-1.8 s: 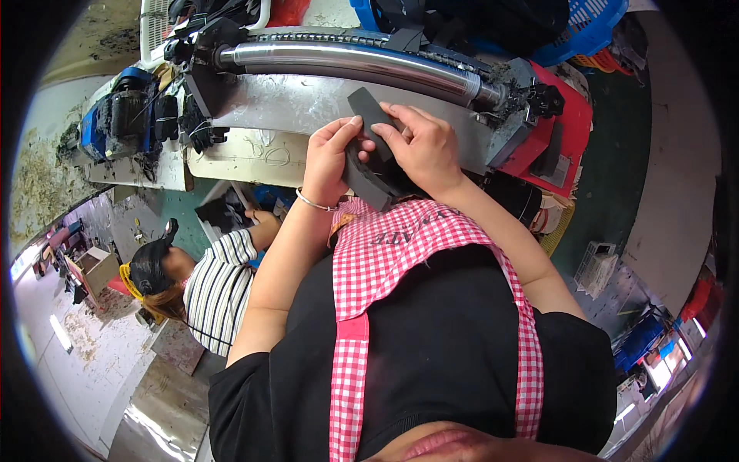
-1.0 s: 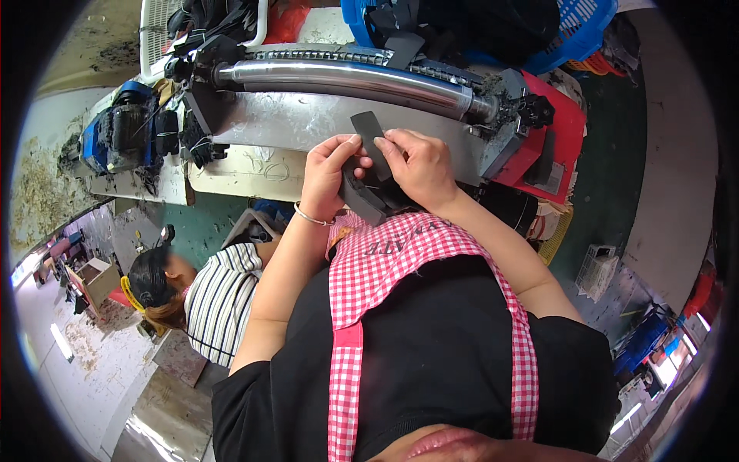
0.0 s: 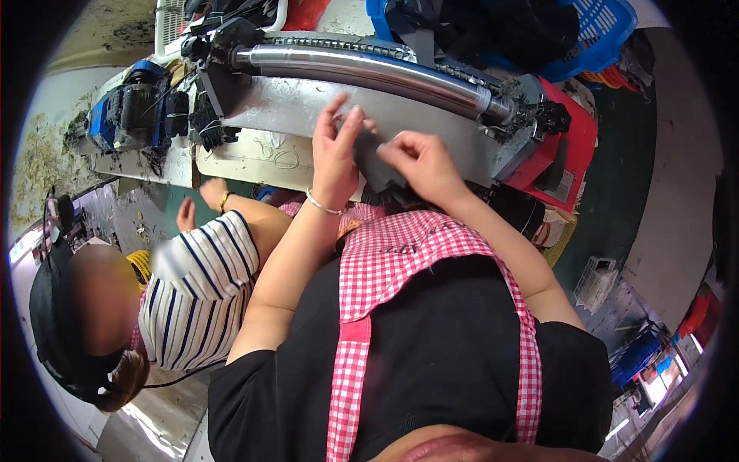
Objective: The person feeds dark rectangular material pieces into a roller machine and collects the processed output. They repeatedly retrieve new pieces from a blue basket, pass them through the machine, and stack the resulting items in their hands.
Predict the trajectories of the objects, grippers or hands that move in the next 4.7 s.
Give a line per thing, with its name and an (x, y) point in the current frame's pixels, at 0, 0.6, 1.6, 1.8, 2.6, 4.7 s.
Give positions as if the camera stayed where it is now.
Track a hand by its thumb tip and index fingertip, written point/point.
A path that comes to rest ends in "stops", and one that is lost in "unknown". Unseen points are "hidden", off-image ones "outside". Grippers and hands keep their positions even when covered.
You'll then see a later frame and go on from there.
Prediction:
stack of dark rectangular pieces: (374, 159) (377, 151) (367, 165) (367, 158) (371, 157) (355, 143)
dark rectangular piece: hidden hidden (395, 137) (407, 114) (425, 54) hidden
left hand: (363, 117)/(355, 101) (371, 122)/(365, 105) (371, 129)/(370, 132) (367, 127)/(365, 129) (365, 126)/(367, 132) (345, 114)/(346, 120)
right hand: (378, 159)/(382, 154) (394, 147)/(396, 134) (401, 133)/(404, 138) (416, 111)/(411, 122) (414, 114)/(411, 123) (400, 114)/(419, 96)

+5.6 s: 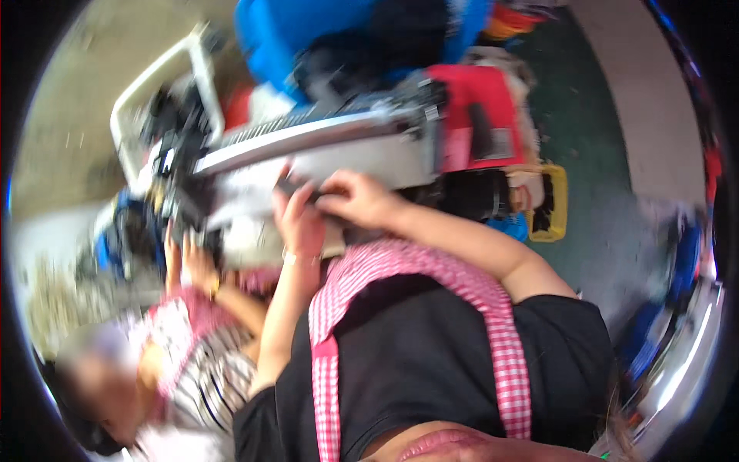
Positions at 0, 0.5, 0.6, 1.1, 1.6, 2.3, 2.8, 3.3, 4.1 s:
stack of dark rectangular pieces: (298, 191) (317, 191) (314, 191) (314, 207) (311, 209) (309, 222) (307, 221) (313, 211) (315, 212)
dark rectangular piece: hidden hidden hidden (322, 183) (334, 155) hidden hidden hidden hidden
dark rectangular piece: hidden hidden hidden hidden hidden hidden (324, 185) (330, 157) (318, 100)
left hand: (305, 190)/(288, 168) (316, 183)/(323, 176) (318, 182)/(323, 179) (317, 192)/(321, 187) (311, 199)/(312, 195) (310, 203)/(312, 201) (309, 201)/(310, 202) (307, 195)/(312, 189) (311, 195)/(311, 193)
right hand: (321, 209)/(324, 200) (336, 197)/(343, 191) (334, 197)/(341, 194) (336, 188)/(340, 189) (332, 174)/(338, 182) (329, 189)/(337, 195) (330, 181)/(336, 189) (332, 167)/(340, 176) (334, 190)/(341, 197)

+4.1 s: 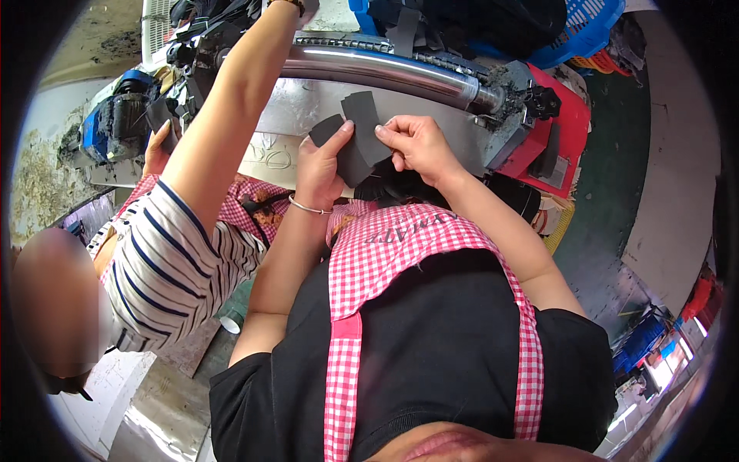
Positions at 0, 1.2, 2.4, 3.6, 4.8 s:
dark rectangular piece: (369, 127) (412, 26) (412, 26) hidden hidden
right hand: (377, 129)/(381, 140) (438, 38)/(452, 42) outside (358, 141)/(370, 138) (367, 130)/(371, 132)

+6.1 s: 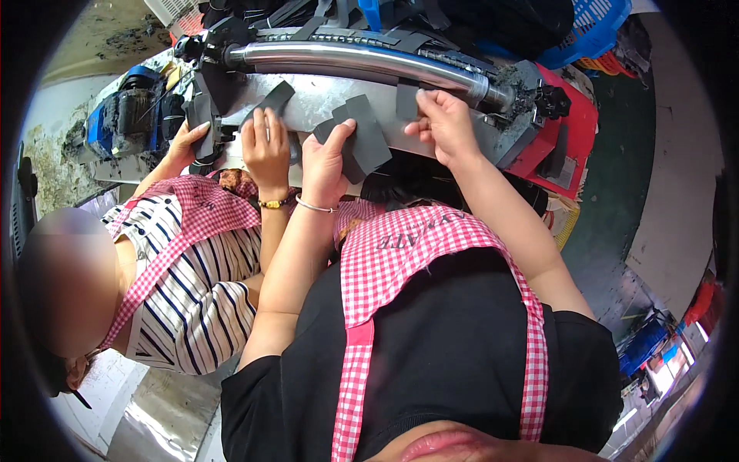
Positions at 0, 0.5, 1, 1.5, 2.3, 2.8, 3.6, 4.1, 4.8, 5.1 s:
stack of dark rectangular pieces: (353, 140) (359, 141) (357, 146) (364, 134) (365, 122) (355, 121) (375, 126) (366, 122) hidden hidden
dark rectangular piece: hidden hidden hidden hidden hidden hidden (382, 130) (395, 121) hidden hidden
left hand: (353, 122)/(355, 120) (364, 122)/(364, 117) (359, 118)/(364, 118) (362, 112)/(373, 101) (362, 125)/(364, 132) (348, 124)/(349, 129) (360, 121)/(360, 126) (350, 115)/(354, 120) (367, 125)/(373, 121) (395, 126)/(399, 122)
right hand: (410, 96)/(407, 109) (392, 114)/(392, 123) (381, 129)/(386, 140) (376, 135)/(381, 135) (393, 121)/(397, 131) (386, 116)/(388, 127) (384, 123)/(384, 130) (401, 113)/(396, 129) (472, 130)/(466, 132) (543, 152)/(566, 155)

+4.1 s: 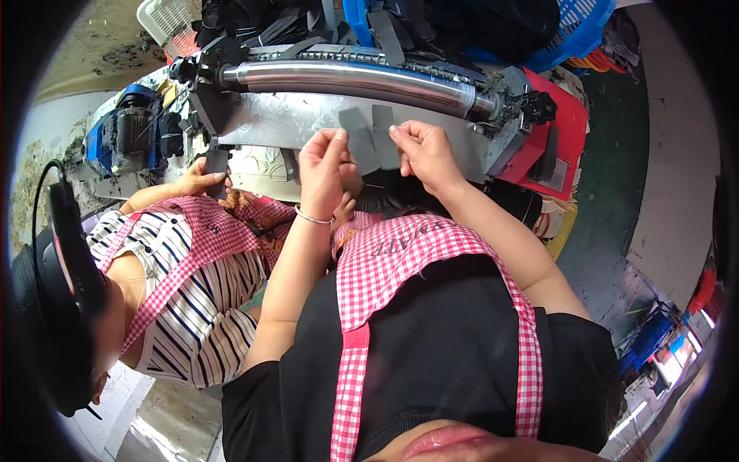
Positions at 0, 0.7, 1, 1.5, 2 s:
stack of dark rectangular pieces: (545, 155) (545, 155) (540, 153) (450, 155) (376, 155)
left hand: (342, 132)/(346, 137) (359, 142)/(364, 137) (385, 141)/(390, 137) (421, 176)/(428, 148) (374, 149)/(386, 144)
right hand: (391, 128)/(387, 143) (460, 141)/(455, 143) (534, 156)/(557, 157) (450, 172)/(461, 145) (397, 160)/(398, 159)

